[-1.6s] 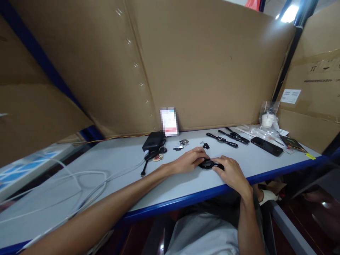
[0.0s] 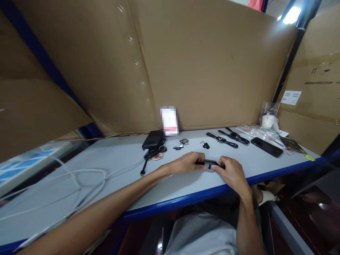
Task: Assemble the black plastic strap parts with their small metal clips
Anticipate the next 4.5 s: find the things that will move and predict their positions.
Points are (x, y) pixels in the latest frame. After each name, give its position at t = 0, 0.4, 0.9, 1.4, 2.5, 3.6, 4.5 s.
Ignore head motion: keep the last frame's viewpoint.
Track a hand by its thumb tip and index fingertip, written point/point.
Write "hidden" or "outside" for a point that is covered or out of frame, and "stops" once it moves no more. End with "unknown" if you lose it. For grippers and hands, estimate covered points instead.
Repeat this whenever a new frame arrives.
small black clip cover: (177, 149) (177, 149) (177, 149) hidden (178, 145) (210, 166) (211, 165)
left hand: (208, 167)/(200, 166) (207, 168)/(199, 166) (203, 155)/(200, 155) (198, 142)/(202, 138) (176, 143)/(176, 146) (209, 163)/(212, 161) (210, 168)/(215, 160)

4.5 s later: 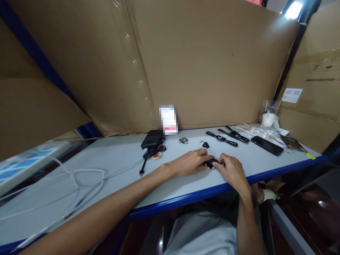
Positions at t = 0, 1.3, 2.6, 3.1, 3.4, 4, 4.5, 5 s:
tiny metal screw: (201, 142) (201, 142) hidden (198, 138) (193, 136) hidden hidden hidden
left hand: (210, 168)/(214, 159) (201, 161)/(212, 159) (199, 142)/(198, 139) (195, 140)/(196, 142) (189, 141)/(192, 142) (204, 162)/(204, 166) (204, 163)/(207, 167) (209, 160)/(208, 166)

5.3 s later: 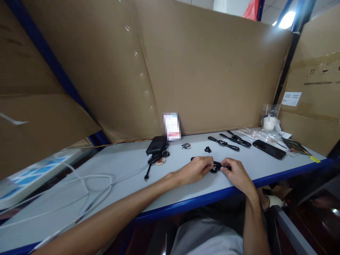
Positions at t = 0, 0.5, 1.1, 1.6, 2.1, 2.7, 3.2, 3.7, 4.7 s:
left hand: (211, 165)/(212, 170) (211, 166)/(212, 170) (211, 164)/(213, 168) (212, 164)/(213, 167) (214, 165)/(216, 167) (212, 163)/(215, 165) (211, 162)/(215, 162) (217, 164)/(219, 168) (215, 164)/(216, 166)
right hand: (222, 167)/(220, 168) (222, 168)/(220, 168) (222, 168)/(220, 169) (222, 167)/(220, 167) (222, 166)/(220, 167) (222, 165)/(219, 166) (220, 167)/(219, 165) (233, 173)/(230, 174) (229, 182)/(225, 170)

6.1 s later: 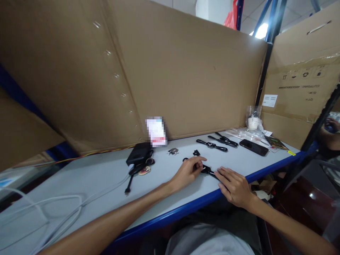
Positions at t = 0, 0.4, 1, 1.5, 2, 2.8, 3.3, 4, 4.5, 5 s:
black plastic strap: (207, 169) (208, 170) (206, 170) (207, 169) (206, 169) (207, 169) (208, 169) (211, 171) (216, 153) (216, 153)
left hand: (202, 166)/(207, 165) (205, 168)/(206, 172) (201, 167)/(206, 167) (198, 168)/(206, 171) (198, 165)/(206, 168) (196, 167)/(208, 168) (205, 167)/(205, 168) (205, 170)/(210, 171) (206, 170)/(213, 164) (207, 172)/(212, 173)
right hand: (221, 183)/(214, 173) (221, 182)/(214, 173) (221, 182)/(214, 172) (222, 182)/(214, 173) (222, 182)/(214, 173) (221, 182)/(214, 172) (220, 183)/(214, 173) (221, 192)/(214, 181) (230, 161)/(230, 149) (233, 151)/(234, 149)

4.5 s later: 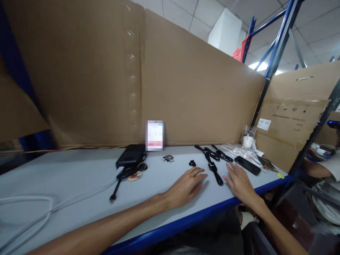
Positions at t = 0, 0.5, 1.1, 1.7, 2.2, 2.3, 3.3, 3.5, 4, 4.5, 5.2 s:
black plastic strap: (220, 154) (220, 154) (220, 157) (224, 156) (203, 175) stops
silver metal clip plate: (168, 159) (168, 159) (168, 159) hidden hidden hidden (181, 166) (180, 166) hidden hidden (175, 167)
left hand: (202, 183)/(209, 177) (202, 185)/(207, 188) (191, 170)/(195, 167) (180, 164)/(176, 164) (172, 166)/(176, 162) (170, 166)/(178, 160) (177, 169)/(184, 164) (177, 167)/(182, 164) (189, 170)/(193, 158) (182, 167)/(181, 156) (177, 168)/(173, 165)
right hand: (224, 176)/(226, 164) (228, 167)/(228, 165) (228, 166)/(230, 165) (228, 163)/(229, 163) (213, 180)/(216, 183) (213, 181)/(215, 180) (212, 185)/(209, 182) (213, 186)/(206, 182) stops

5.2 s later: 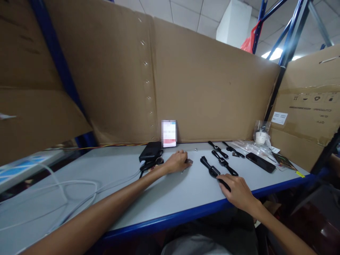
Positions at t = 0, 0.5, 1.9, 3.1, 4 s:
silver metal clip plate: (188, 162) (192, 158) (205, 169) (206, 177) (208, 177)
left hand: (190, 163)/(186, 160) (193, 156)/(195, 156) (203, 168)/(206, 166) (209, 171)/(207, 175) (203, 179)/(210, 172)

